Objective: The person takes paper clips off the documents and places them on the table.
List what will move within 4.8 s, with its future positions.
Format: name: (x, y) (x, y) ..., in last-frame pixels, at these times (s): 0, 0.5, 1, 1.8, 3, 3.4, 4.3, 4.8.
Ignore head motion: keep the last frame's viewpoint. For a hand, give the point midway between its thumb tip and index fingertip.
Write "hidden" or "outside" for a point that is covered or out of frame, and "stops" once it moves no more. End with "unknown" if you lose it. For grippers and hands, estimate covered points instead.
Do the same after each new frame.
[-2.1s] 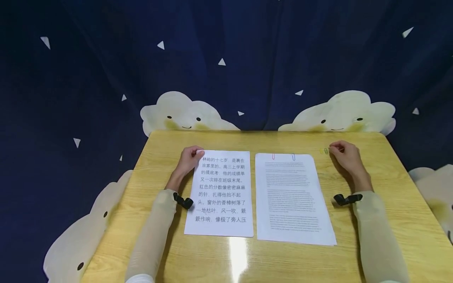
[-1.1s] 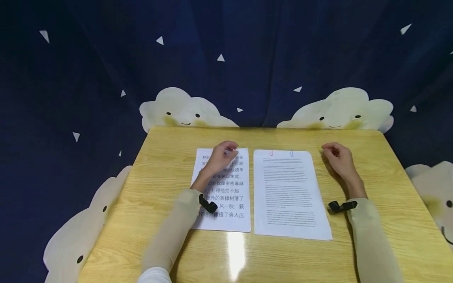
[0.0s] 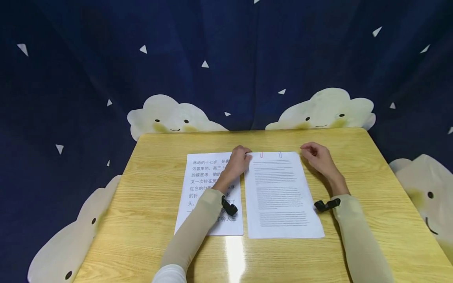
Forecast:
white document with small print: (280, 193) (280, 192) (281, 194) (280, 198) (277, 203) stops
blue paper clip: (280, 155) (281, 153) (285, 152) (287, 152) stops
right hand: (304, 149) (297, 146) (293, 144) (293, 148) (292, 153) (292, 151) (291, 149) (291, 148)

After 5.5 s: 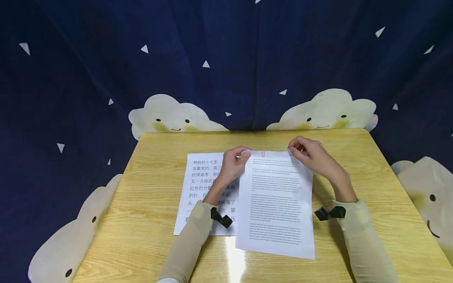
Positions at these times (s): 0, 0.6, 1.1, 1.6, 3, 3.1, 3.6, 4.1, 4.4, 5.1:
blue paper clip: (290, 151) (290, 152) (292, 151) (295, 150) (311, 146) (313, 147) (315, 149) (315, 154) (314, 156) (314, 158)
right hand: (291, 150) (293, 149) (295, 148) (298, 147) (315, 142) (317, 142) (318, 146) (318, 151) (317, 152) (316, 155)

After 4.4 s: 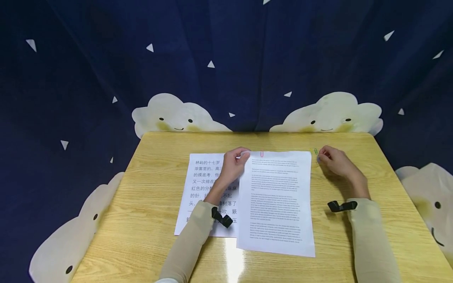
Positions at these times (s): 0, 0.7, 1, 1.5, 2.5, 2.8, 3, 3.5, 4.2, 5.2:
right hand: (321, 156) (320, 158) (320, 158) (318, 158) (319, 157) (320, 156) (320, 154) (315, 147) (305, 149) (292, 156)

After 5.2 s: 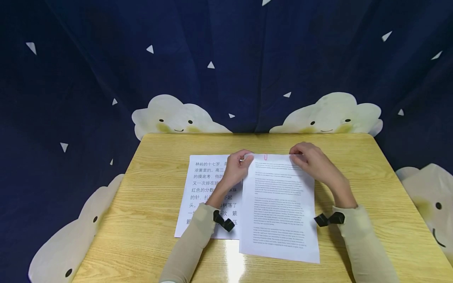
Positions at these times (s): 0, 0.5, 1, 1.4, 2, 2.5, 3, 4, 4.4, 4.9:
white document with small print: (279, 206) (281, 207) (285, 210) (286, 211) stops
red paper clip: (265, 157) (269, 157) (271, 160) (273, 160) stops
left hand: (256, 156) (259, 157) (262, 159) (263, 160) stops
right hand: (292, 156) (287, 156) (283, 158) (281, 159) stops

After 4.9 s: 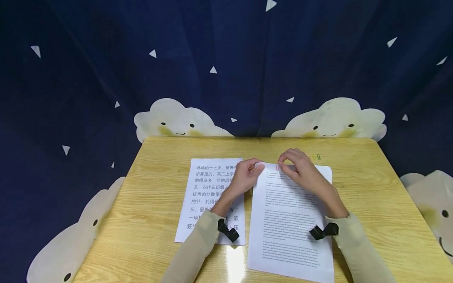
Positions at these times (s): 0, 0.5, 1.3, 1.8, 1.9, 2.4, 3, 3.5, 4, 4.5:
white document with small print: (291, 219) (290, 219) (287, 213) stops
red paper clip: (278, 166) (277, 166) (290, 158) (297, 156) (298, 155) (304, 156) (312, 155) (318, 156) (324, 158) (326, 162)
left hand: (267, 166) (266, 165) (261, 162) stops

